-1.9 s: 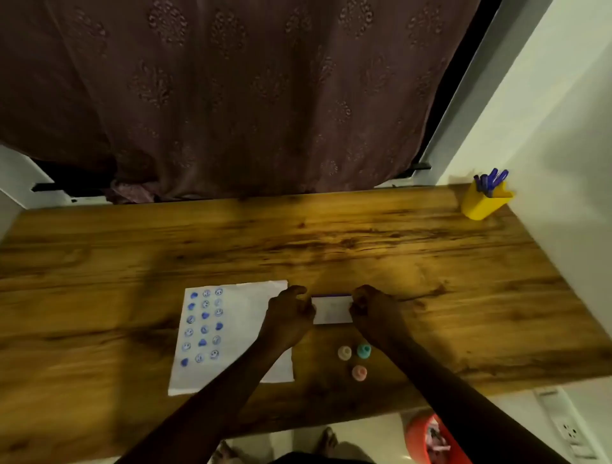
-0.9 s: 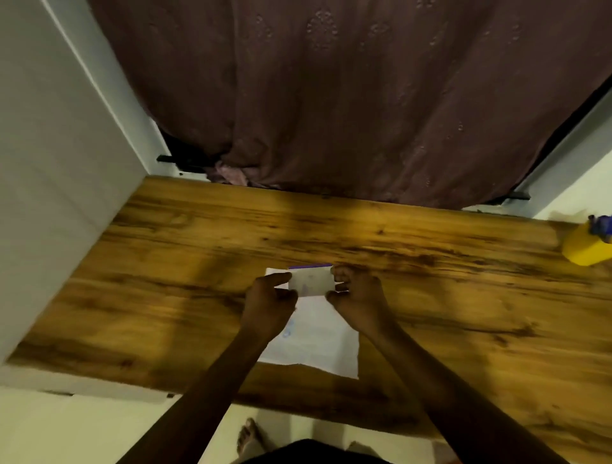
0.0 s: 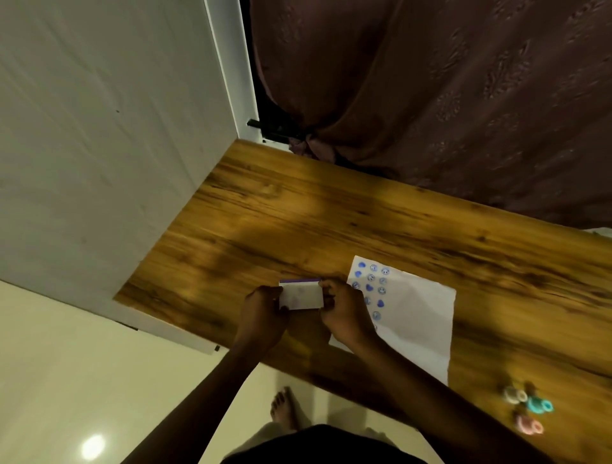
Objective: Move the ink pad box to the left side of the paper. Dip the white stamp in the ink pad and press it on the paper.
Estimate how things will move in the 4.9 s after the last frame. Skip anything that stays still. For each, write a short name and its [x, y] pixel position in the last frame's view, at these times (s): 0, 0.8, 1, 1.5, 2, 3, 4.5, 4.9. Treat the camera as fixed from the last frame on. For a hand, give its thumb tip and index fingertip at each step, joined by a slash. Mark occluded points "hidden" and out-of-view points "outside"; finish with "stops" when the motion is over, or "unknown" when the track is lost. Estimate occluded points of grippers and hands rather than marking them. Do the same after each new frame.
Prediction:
ink pad box with white lid: [301, 295] [305, 292] [307, 291] [301, 288] [301, 282] stops
white stamp: [515, 395] [515, 395] [515, 395] [515, 395] [515, 395] [515, 395] [484, 337] [425, 312]
white stamp cap: hidden hidden hidden hidden hidden hidden [486, 335] [419, 310]
left hand: [285, 306]/[281, 288] [296, 301]/[299, 279] [297, 295]/[298, 279] [295, 266]/[298, 267] [291, 261]/[295, 255] [346, 288]/[354, 281] [479, 340]/[502, 323] [416, 314]/[429, 297]
right hand: [319, 307]/[321, 283] [319, 305]/[325, 279] [320, 299]/[327, 277] [323, 302]/[324, 283] [321, 303]/[324, 278] [364, 301]/[369, 281] [503, 333]/[496, 344] [432, 320]/[428, 305]

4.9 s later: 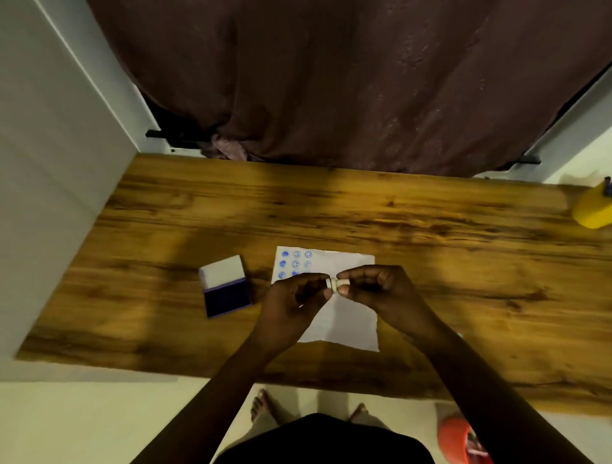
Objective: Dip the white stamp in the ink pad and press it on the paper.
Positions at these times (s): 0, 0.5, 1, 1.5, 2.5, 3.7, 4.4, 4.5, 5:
white stamp: [338, 284] [256, 287] [237, 294] [236, 296] [278, 321] [289, 305] [335, 295] [341, 296] [371, 306]
white stamp cap: [329, 284] [254, 287] [186, 290] [193, 286] [220, 299] [248, 293] [320, 293] [328, 294] [366, 303]
left hand: [328, 289]/[333, 270] [206, 287]/[204, 278] [187, 297]/[190, 294] [193, 293]/[193, 284] [221, 305]/[217, 292] [247, 302]/[247, 291] [317, 302]/[325, 285] [324, 304]/[333, 286] [363, 314]/[371, 292]
right hand: [343, 290]/[338, 277] [254, 289]/[253, 277] [232, 291]/[232, 284] [234, 295]/[234, 289] [270, 328]/[278, 315] [280, 310]/[288, 308] [336, 300]/[332, 288] [340, 301]/[337, 291] [378, 304]/[373, 307]

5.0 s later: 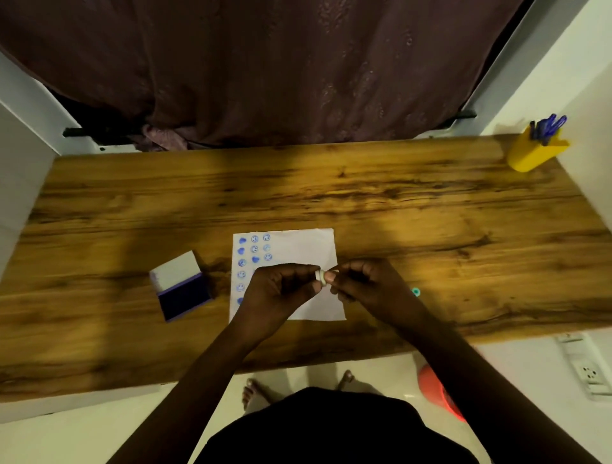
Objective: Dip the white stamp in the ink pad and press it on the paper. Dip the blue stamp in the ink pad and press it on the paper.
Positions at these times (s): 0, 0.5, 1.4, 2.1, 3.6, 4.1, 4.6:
white stamp: [324, 277] [387, 281] stops
blue stamp: [416, 292] hidden hidden [333, 273] [198, 293] [195, 282] [255, 308]
blue stamp cap: hidden hidden hidden [326, 271] [140, 304] [149, 300] [181, 295]
left hand: [317, 286]/[322, 264] [344, 285]/[347, 273] [361, 282]/[367, 271] [323, 278]/[326, 256] [141, 312]/[143, 302] [150, 310]/[151, 299] [177, 303]/[175, 287]
right hand: [330, 274]/[327, 278] [387, 282]/[390, 278] [407, 286]/[420, 284] [337, 262]/[333, 269] [197, 298]/[193, 288] [190, 288]/[192, 281] [244, 318]/[249, 300]

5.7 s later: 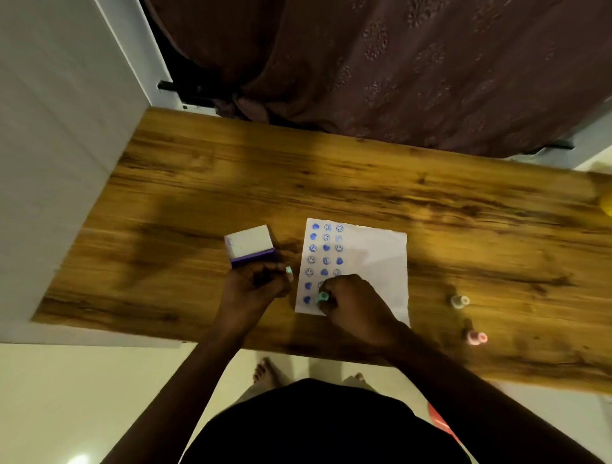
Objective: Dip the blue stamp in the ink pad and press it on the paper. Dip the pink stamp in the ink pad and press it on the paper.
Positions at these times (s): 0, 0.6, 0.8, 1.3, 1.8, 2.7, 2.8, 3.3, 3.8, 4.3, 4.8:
blue stamp: [323, 297] [360, 282] [374, 284] [404, 292] [494, 293] [481, 307] stops
pink stamp: [476, 338] [476, 338] [476, 338] [476, 338] [476, 338] [476, 338] [474, 334] [458, 313] [419, 289] [331, 267] [244, 260]
blue stamp cap: [289, 271] [349, 282] [363, 282] [401, 291] hidden hidden hidden hidden hidden hidden hidden
pink stamp cap: hidden hidden hidden hidden hidden hidden hidden hidden [408, 287] [287, 263] [204, 273]
left hand: [287, 278]/[286, 269] [342, 292]/[349, 274] [358, 293]/[364, 273] [398, 301]/[404, 282] [438, 308]/[443, 289] [448, 308]/[460, 295] [450, 309]/[462, 296] [472, 315]/[470, 292] [404, 289]/[409, 271] [292, 273]/[287, 259] [211, 277]/[205, 268]
right hand: [317, 303]/[320, 287] [365, 287]/[360, 276] [379, 286]/[374, 277] [415, 291]/[407, 295] [495, 296]/[501, 298] [485, 317]/[496, 308] [476, 329]/[490, 319] [472, 302]/[467, 315] [424, 289]/[415, 279] [325, 268]/[329, 262] [242, 258]/[249, 258]

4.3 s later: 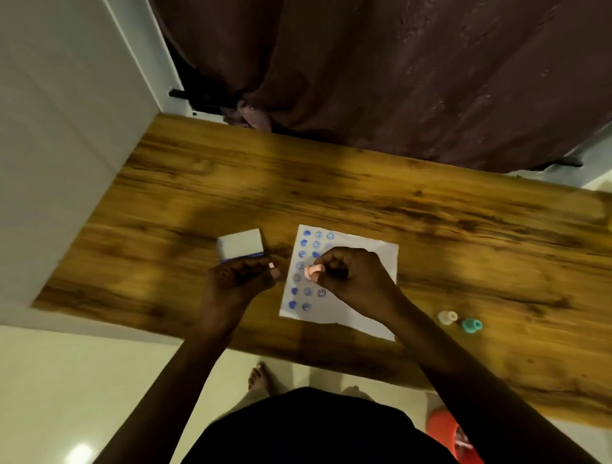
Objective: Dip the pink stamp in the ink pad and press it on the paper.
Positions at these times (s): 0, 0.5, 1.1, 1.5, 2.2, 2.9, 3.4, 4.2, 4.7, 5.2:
pink stamp: [314, 273] [233, 261] [226, 268] [227, 267] [330, 296] [323, 307] [323, 307] [381, 303] [410, 304] [431, 321]
pink stamp cap: [272, 266] [191, 270] [185, 271] [191, 267] [268, 277] [277, 276] [285, 275] [368, 300] [401, 305] hidden
left hand: [276, 276]/[272, 262] [197, 275]/[193, 266] [191, 276]/[187, 268] [197, 274]/[192, 263] [269, 286]/[265, 271] [279, 285]/[277, 273] [288, 283]/[287, 269] [364, 291]/[370, 289] [400, 297]/[404, 291] [434, 310]/[439, 308]
right hand: [308, 273]/[313, 267] [230, 259]/[238, 259] [231, 272]/[231, 267] [230, 266]/[232, 266] [323, 300]/[329, 294] [316, 309]/[322, 301] [316, 309]/[322, 298] [381, 304]/[378, 293] [411, 306]/[407, 297] [450, 319]/[432, 326]

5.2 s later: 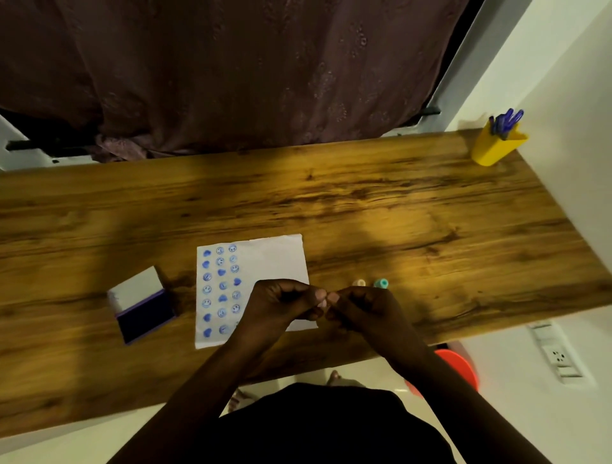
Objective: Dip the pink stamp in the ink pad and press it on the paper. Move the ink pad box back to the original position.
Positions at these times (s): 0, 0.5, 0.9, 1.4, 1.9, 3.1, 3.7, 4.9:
ink pad box with white lid: [141, 304] [141, 304] [141, 304] [141, 304] [141, 304] [144, 304] [150, 317] [166, 303]
pink stamp: [325, 301] [376, 301] stops
left hand: [320, 291]/[325, 288] [324, 290]/[326, 284] [300, 292]/[303, 287] [231, 280]/[232, 275] [106, 317]/[103, 306] [103, 323]/[106, 305] [106, 325]/[114, 324] [134, 319]/[129, 312]
right hand: [335, 295]/[327, 306] [376, 298]/[379, 289] [369, 302]/[376, 285] [266, 267]/[267, 267] [171, 277]/[171, 276] [162, 283]/[154, 279] [155, 298]/[160, 296] [183, 295]/[178, 281]

